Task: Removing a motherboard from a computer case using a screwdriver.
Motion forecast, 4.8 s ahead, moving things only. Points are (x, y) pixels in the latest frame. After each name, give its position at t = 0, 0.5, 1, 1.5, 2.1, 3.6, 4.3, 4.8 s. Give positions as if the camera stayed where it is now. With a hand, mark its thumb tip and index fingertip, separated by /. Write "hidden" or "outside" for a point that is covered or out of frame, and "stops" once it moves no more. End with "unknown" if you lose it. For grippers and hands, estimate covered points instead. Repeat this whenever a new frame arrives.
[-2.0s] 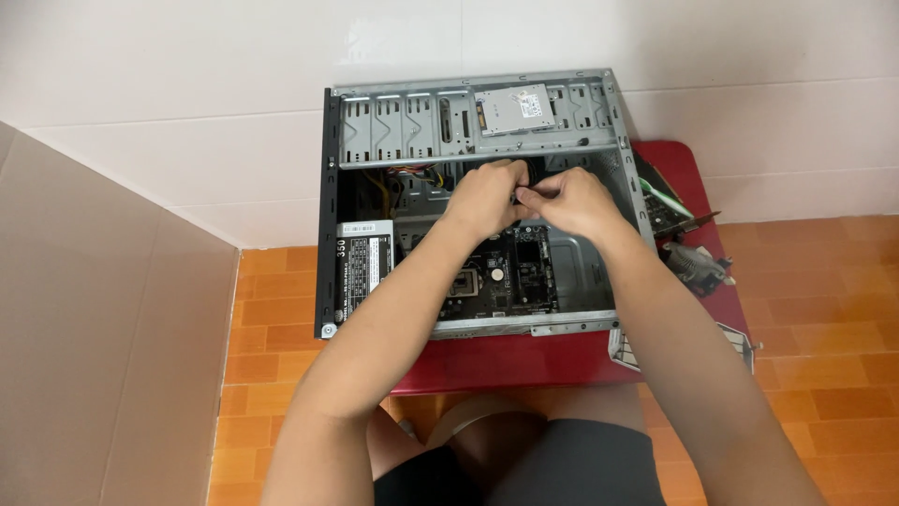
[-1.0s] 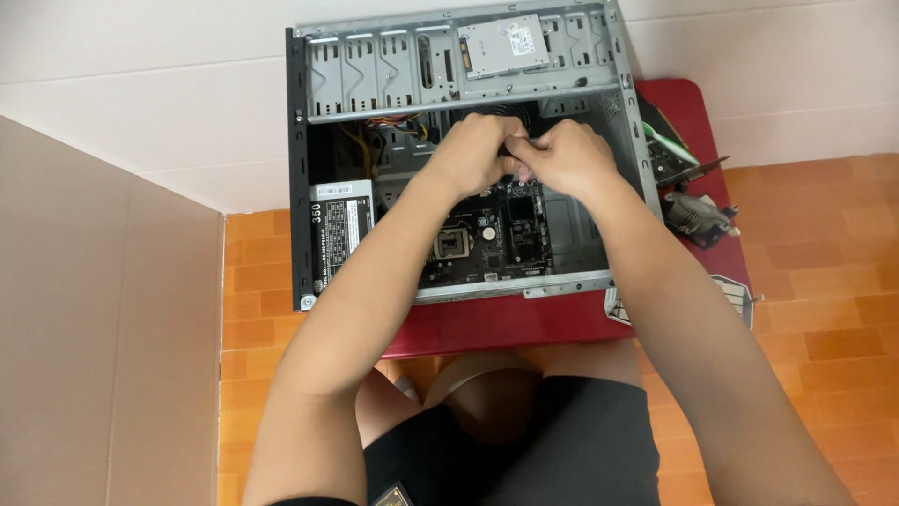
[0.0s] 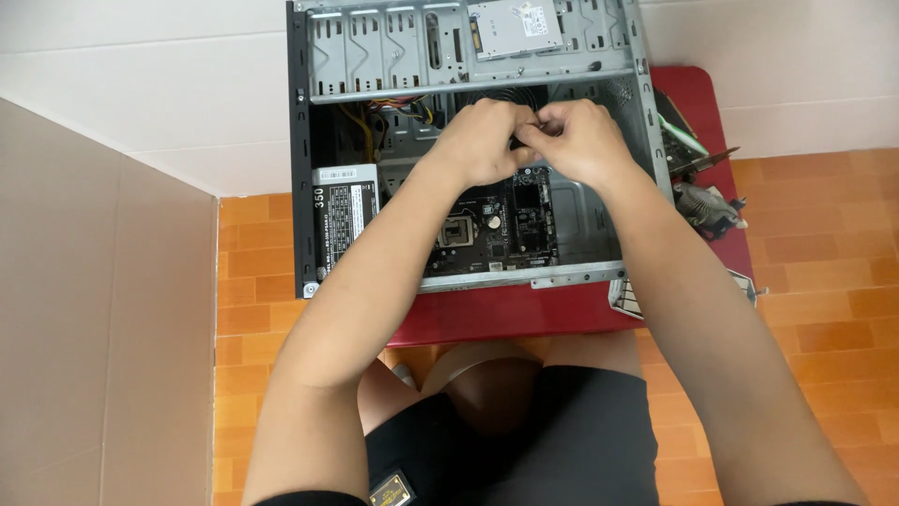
black-handled screwdriver: (523, 138) (519, 131) (523, 131) (525, 132) (525, 130) (537, 133) (537, 114) (523, 144)
left hand: (530, 153)/(529, 143) (520, 155)/(513, 131) (507, 147)/(522, 133) (527, 157)/(521, 133) (523, 153)/(517, 131) (510, 138)/(516, 143) (535, 69)/(537, 54) (511, 68)/(523, 54)
right hand: (526, 136)/(533, 133) (522, 125)/(539, 144) (526, 121)/(540, 157) (532, 120)/(552, 133) (543, 132)/(540, 131) (536, 141)/(542, 151) (550, 140)/(543, 148) (516, 163)/(536, 172)

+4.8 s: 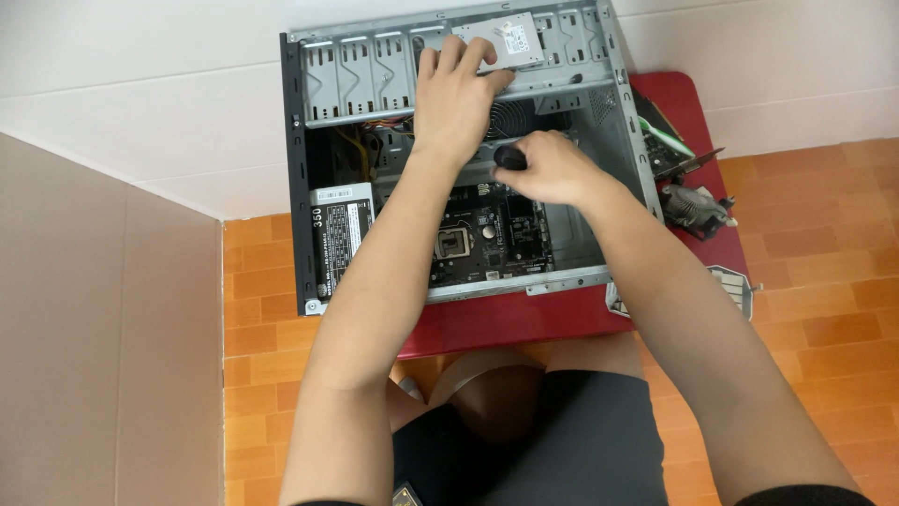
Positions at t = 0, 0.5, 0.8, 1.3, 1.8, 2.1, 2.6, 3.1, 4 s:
black-handled screwdriver: (508, 159) (499, 170) (500, 170) (512, 142) (547, 100) (566, 80) (574, 82) stops
small metal screw: hidden hidden hidden hidden hidden (498, 64) (505, 69) (505, 71) (513, 74)
left hand: (492, 88)/(503, 75) (498, 85)/(497, 84) (500, 77)/(494, 77) (481, 65)/(475, 63) (472, 62)/(468, 60) (492, 68)/(495, 49) (506, 71)/(510, 55) (507, 70)/(508, 60) (513, 76)/(510, 65)
right hand: (503, 177)/(522, 185) (491, 187)/(516, 190) (492, 188)/(517, 190) (498, 159)/(502, 172) (557, 76)/(546, 94) (596, 62)/(570, 70) (616, 59)/(578, 74) (611, 58)/(575, 74) (609, 58)/(572, 72)

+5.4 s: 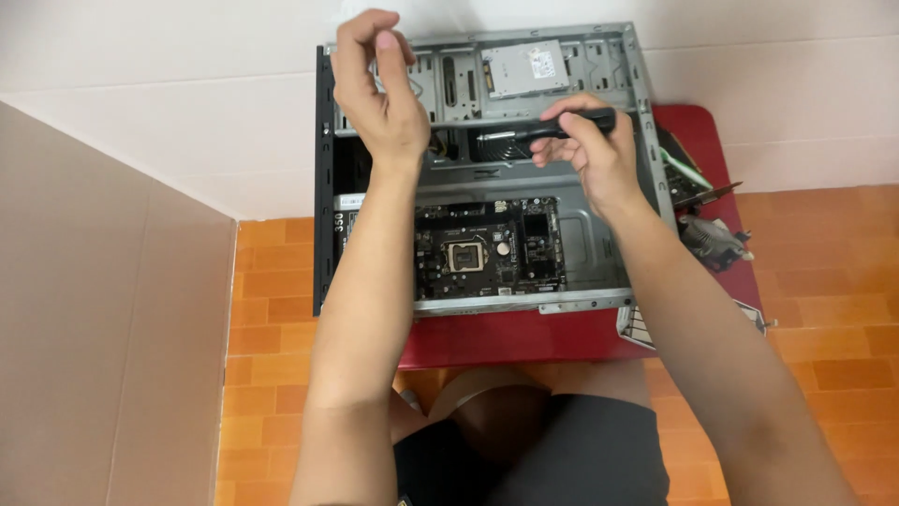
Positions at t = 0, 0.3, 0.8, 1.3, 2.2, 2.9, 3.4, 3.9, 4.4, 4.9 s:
black-handled screwdriver: (551, 128) (494, 155) (443, 162) hidden hidden hidden hidden hidden hidden hidden
small metal screw: (479, 138) (448, 175) hidden hidden hidden hidden hidden hidden hidden hidden
left hand: (385, 40)/(399, 17) (395, 48)/(399, 34) (399, 62)/(403, 50) (422, 75)/(427, 58) (421, 73)/(421, 66) (417, 76)/(420, 70) (415, 73)/(417, 65) (414, 73)/(414, 67) (399, 68)/(405, 63) (409, 67)/(414, 61)
right hand: (565, 121)/(548, 116) (500, 150)/(493, 149) (429, 178)/(447, 175) (408, 183)/(425, 181) (413, 182)/(428, 183) (413, 187)/(426, 188) (416, 186)/(429, 189) stops

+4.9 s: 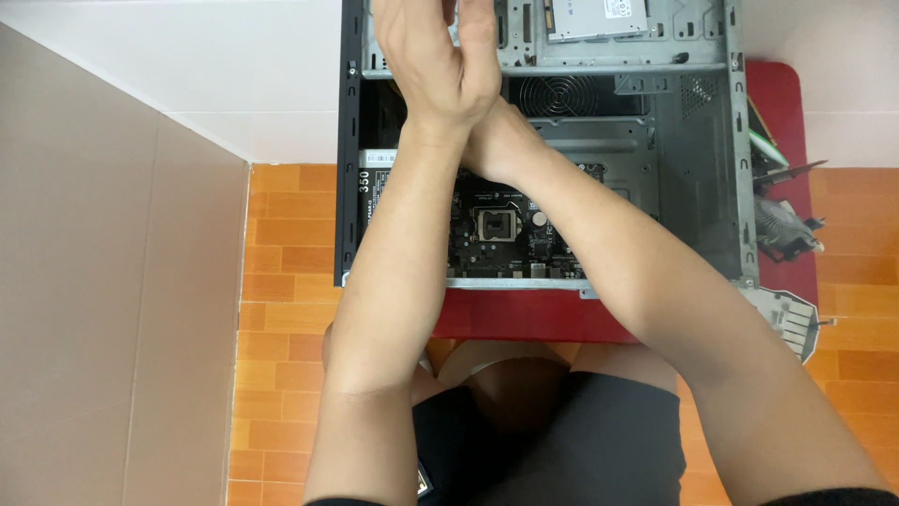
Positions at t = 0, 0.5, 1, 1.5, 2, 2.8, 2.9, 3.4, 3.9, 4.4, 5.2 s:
left hand: outside (454, 121)/(435, 132) (443, 130)/(430, 120) (448, 123)/(437, 116) (444, 125)/(434, 120) (442, 125)/(434, 109) (443, 124)/(433, 109) (446, 119)/(436, 115) stops
right hand: (453, 141)/(463, 148) (452, 139)/(462, 147) (453, 145)/(466, 142) (451, 145)/(458, 138) (452, 139)/(443, 120) (444, 141)/(440, 120) (446, 137)/(442, 119) (444, 139)/(440, 120) (446, 133)/(443, 115) (449, 143)/(453, 130) (449, 143)/(444, 118)

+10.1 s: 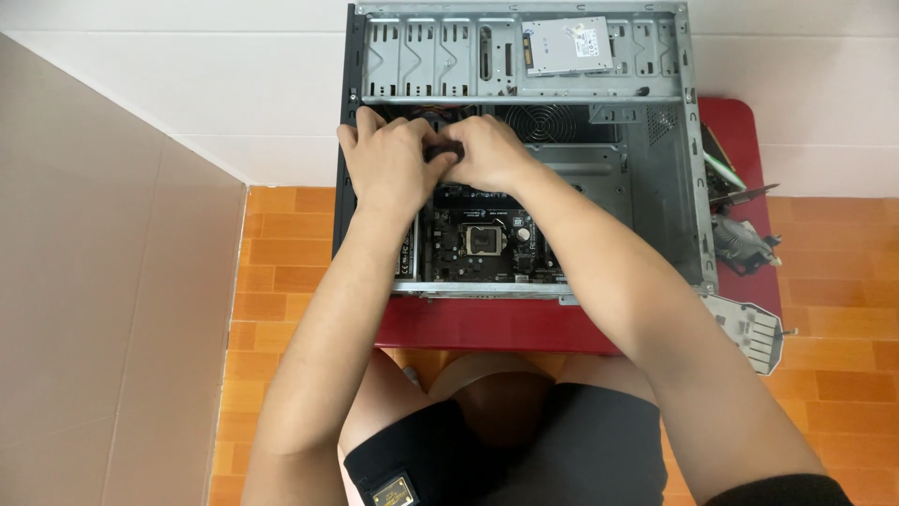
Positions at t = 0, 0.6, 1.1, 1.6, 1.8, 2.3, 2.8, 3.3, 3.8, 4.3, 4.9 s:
black-handled screwdriver: (447, 150) (449, 152) (449, 152) (447, 150) (448, 150) (445, 147) (445, 150) (445, 152) (453, 145) (534, 173) (658, 148)
left hand: (443, 160)/(430, 145) (438, 161)/(425, 149) (436, 160)/(423, 150) (436, 157)/(418, 148) (438, 158)/(419, 149) (433, 156)/(425, 144) (436, 153)/(419, 146) (433, 156)/(414, 158) (429, 118)/(420, 136) (430, 114)/(423, 123) (515, 129)/(512, 118)
right hand: (438, 170)/(440, 158) (438, 173)/(436, 155) (435, 175)/(432, 156) (437, 168)/(435, 156) (438, 169)/(436, 156) (433, 162)/(441, 148) (437, 172)/(442, 155) (437, 164)/(443, 159) (444, 161)/(447, 151) (531, 186)/(523, 168) (697, 126)/(656, 120)

